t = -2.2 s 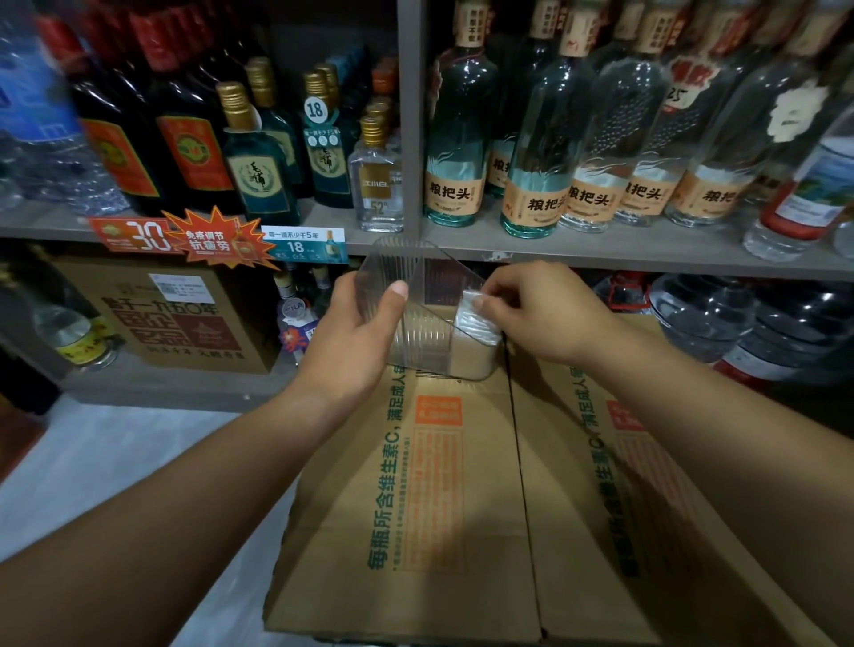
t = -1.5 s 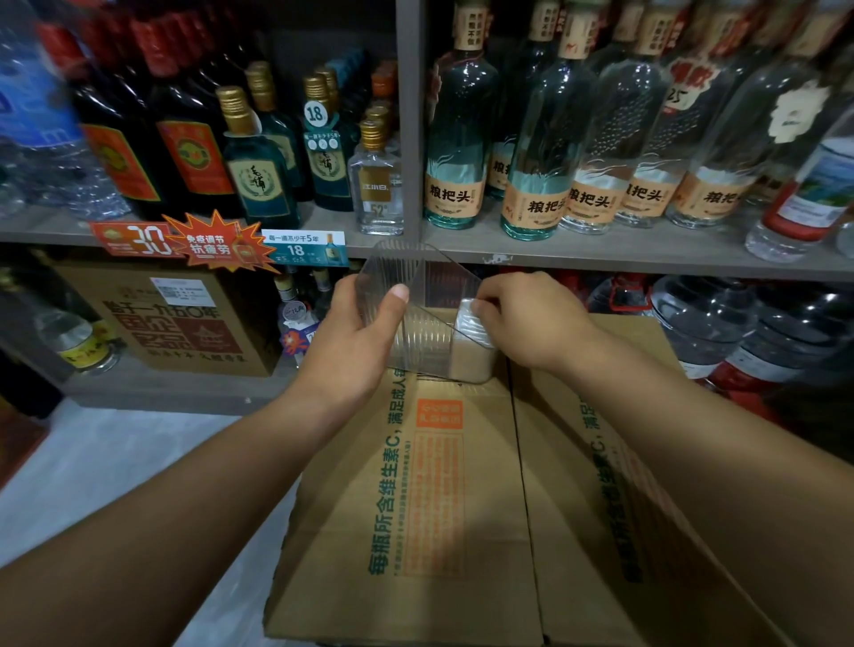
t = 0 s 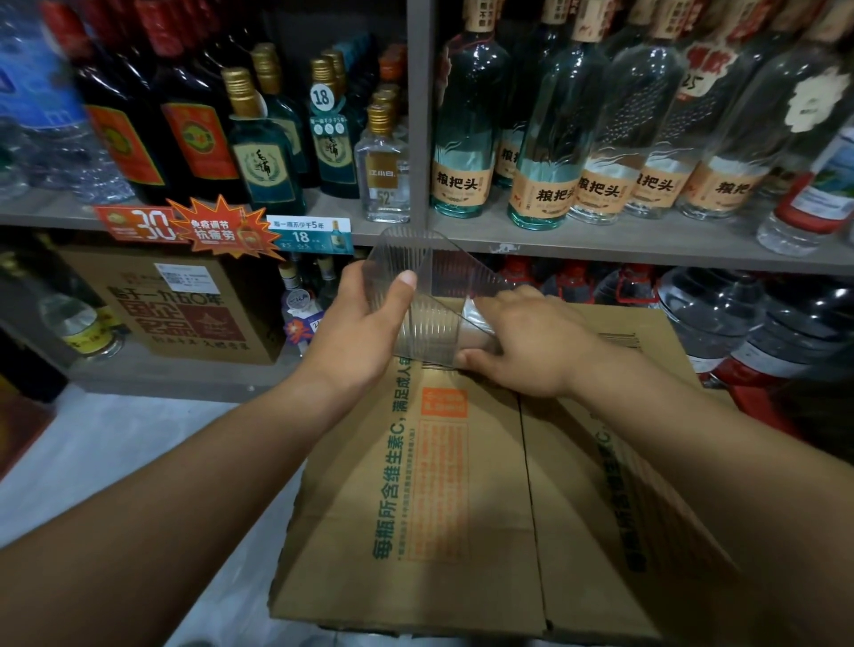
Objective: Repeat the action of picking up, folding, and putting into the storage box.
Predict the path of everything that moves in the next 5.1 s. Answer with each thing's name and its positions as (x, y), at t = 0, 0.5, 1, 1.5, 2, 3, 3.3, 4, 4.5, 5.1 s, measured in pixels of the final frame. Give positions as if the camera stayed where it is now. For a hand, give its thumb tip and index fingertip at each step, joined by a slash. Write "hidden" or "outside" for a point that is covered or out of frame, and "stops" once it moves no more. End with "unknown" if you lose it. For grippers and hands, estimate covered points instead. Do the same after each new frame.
translucent plastic bag with handles: hidden outside outside outside outside outside outside (540, 536) (454, 458) (445, 481)
left hand: (406, 269)/(389, 259) (397, 309)/(362, 294) outside outside outside outside (508, 560)/(482, 514) (423, 538)/(428, 535) (363, 497)/(356, 502) (326, 512)/(324, 508)
right hand: (454, 354)/(475, 316) (501, 362)/(512, 333) outside outside outside outside (518, 522)/(549, 529) (528, 387)/(540, 375) (559, 567)/(549, 534) (606, 575)/(619, 543)

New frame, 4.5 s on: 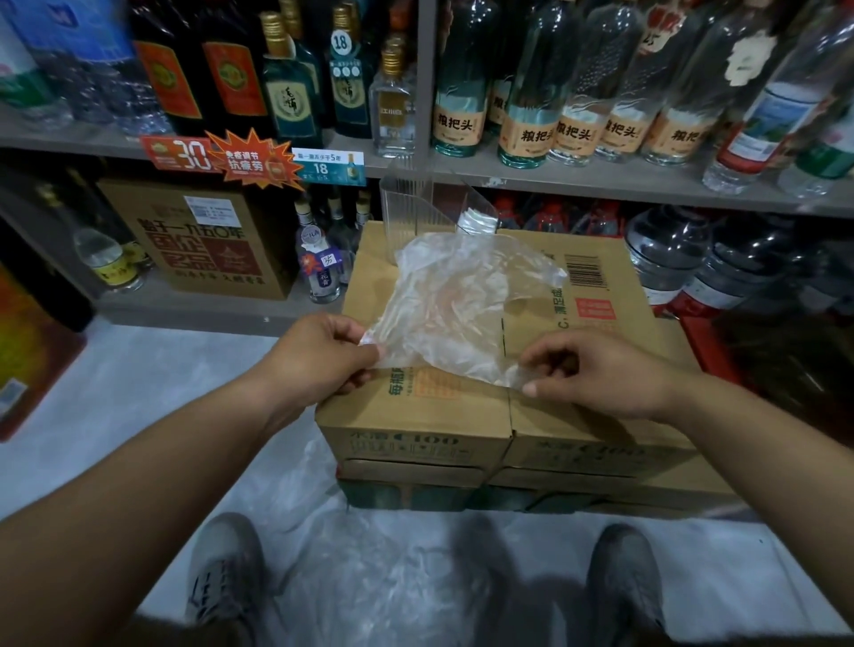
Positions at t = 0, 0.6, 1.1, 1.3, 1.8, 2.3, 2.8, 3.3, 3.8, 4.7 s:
translucent plastic bag with handles: (451, 307) (444, 326) (442, 329) (441, 327) (439, 339) (439, 361) (443, 349) (454, 338) (464, 346) (454, 343)
left hand: (383, 348)/(377, 355) (355, 362)/(354, 359) (402, 279)/(394, 286) (395, 278)/(390, 292) (387, 277)/(384, 300) (371, 288)/(378, 289) (361, 284)/(365, 295) (388, 300)/(381, 275) (419, 332)/(396, 278) (410, 366)/(401, 309)
right hand: (522, 391)/(517, 373) (556, 401)/(567, 384) (531, 332)/(534, 323) (535, 328)/(528, 324) (540, 346)/(539, 330) (569, 332)/(573, 328) (578, 305)/(576, 305) (551, 283)/(560, 264) (522, 325)/(536, 287) (496, 377)/(499, 323)

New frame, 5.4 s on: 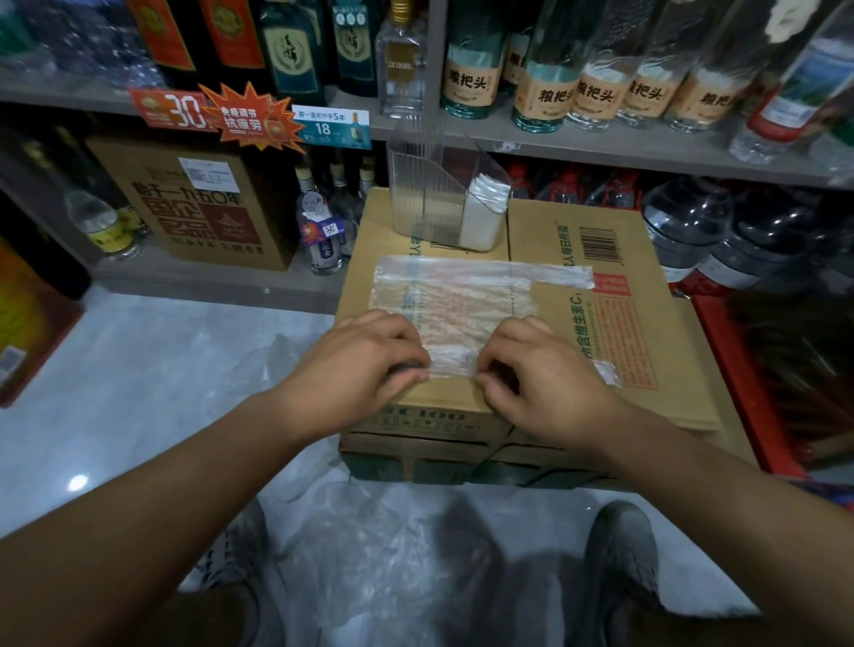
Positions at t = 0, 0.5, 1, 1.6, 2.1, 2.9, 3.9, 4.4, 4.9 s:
translucent plastic bag with handles: (454, 313) (453, 308) (453, 299) (446, 287) (460, 327) (452, 326) (439, 312) (434, 311) (449, 308)
left hand: (428, 372)/(427, 366) (431, 373)/(430, 359) (421, 331)/(414, 282) (397, 286)/(375, 248) (427, 317)/(425, 270) (433, 355)/(420, 289) (390, 305)/(387, 307) (367, 296)/(364, 291) (425, 338)/(410, 281)
right hand: (478, 376)/(482, 372) (481, 361)/(482, 361) (494, 320)/(490, 320) (491, 265)/(489, 266) (481, 299)/(473, 296) (469, 363)/(481, 303) (481, 313)/(488, 310) (493, 290)/(500, 298) (487, 287)/(500, 279)

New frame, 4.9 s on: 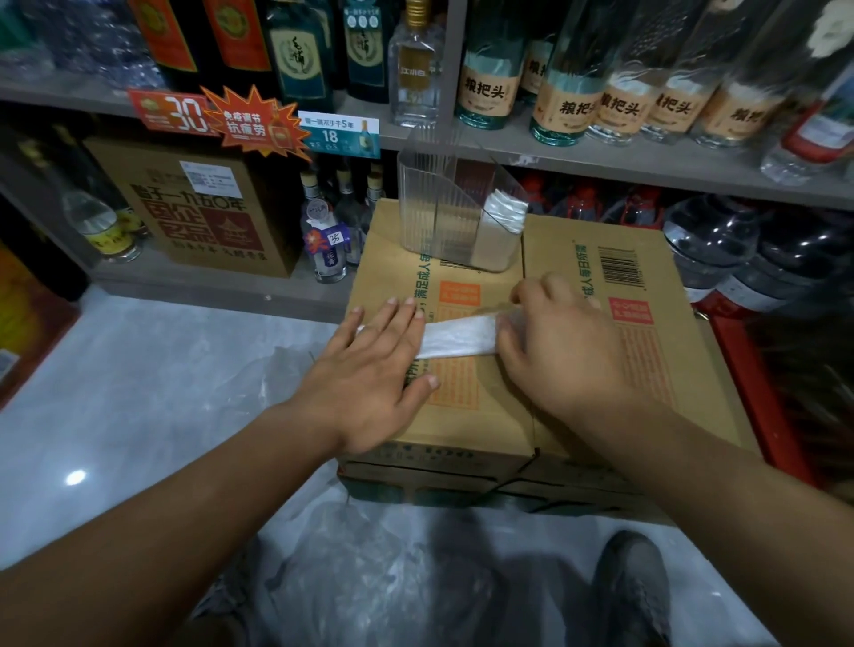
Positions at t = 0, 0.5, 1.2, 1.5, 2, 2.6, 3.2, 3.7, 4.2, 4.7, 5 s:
translucent plastic bag with handles: (460, 336) (455, 341) (446, 398) (437, 405) (429, 412) (491, 361) (473, 360) (443, 371) (441, 371) (451, 368) (448, 382)
left hand: (434, 370)/(419, 304) (435, 370)/(419, 304) (396, 476)/(401, 395) (365, 442)/(375, 422) (408, 418)/(382, 390) (459, 414)/(441, 387) (455, 385)/(441, 382) (400, 368)/(397, 353) (434, 413)/(412, 337) (430, 420)/(415, 363) (410, 447)/(414, 401)
right hand: (503, 315)/(515, 305) (474, 381)/(483, 317) (473, 453)/(477, 399) (451, 470)/(449, 434) (436, 425)/(435, 429) (482, 387)/(474, 371) (497, 311)/(509, 310) (499, 346)/(487, 344) (467, 376)/(457, 313) (479, 376)/(481, 324) (481, 399)/(474, 350)

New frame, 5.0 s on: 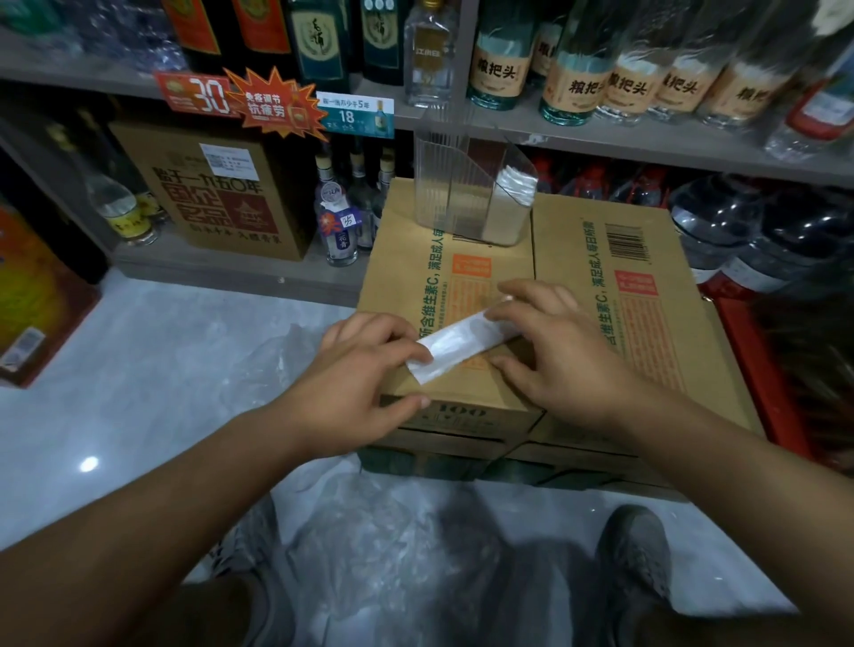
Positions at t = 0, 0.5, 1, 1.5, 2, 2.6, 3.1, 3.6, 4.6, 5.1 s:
translucent plastic bag with handles: (462, 343) (450, 337) (450, 342) (455, 340) (451, 350) (455, 376) (482, 341) (584, 155) (522, 169) (513, 175)
left hand: (428, 399)/(429, 361) (432, 387)/(436, 381) (442, 386)/(441, 342) (443, 339)/(439, 330) (457, 372)/(448, 335) (446, 397)/(450, 375) (461, 350)/(450, 362) (443, 271)/(425, 217) (471, 150)/(437, 135) (473, 146)/(434, 133)
right hand: (493, 359)/(486, 315) (462, 413)/(457, 365) (464, 371)/(459, 374) (467, 324)/(473, 301) (472, 352)/(458, 345) (467, 412)/(464, 392) (492, 350)/(494, 349) (598, 146)/(598, 153) (531, 161)/(534, 162) (523, 170)/(520, 172)

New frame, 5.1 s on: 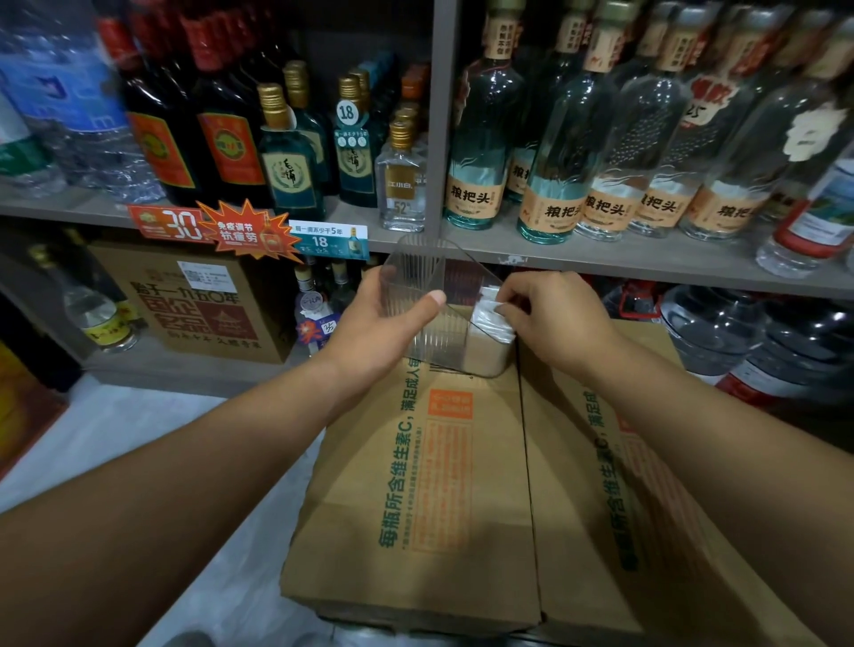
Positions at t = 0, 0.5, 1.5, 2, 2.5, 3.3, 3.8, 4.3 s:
translucent plastic bag with handles: (491, 304) (491, 314) (491, 320) (489, 319) (488, 323) hidden hidden hidden
left hand: (441, 289)/(404, 264) (440, 289)/(402, 264) (443, 292)/(414, 267) (443, 292)/(415, 268) (446, 297)/(404, 276) outside outside outside
right hand: (501, 301)/(498, 301) (499, 303)/(501, 302) (495, 315)/(486, 318) (475, 368)/(492, 309) (472, 359)/(485, 292) outside outside outside

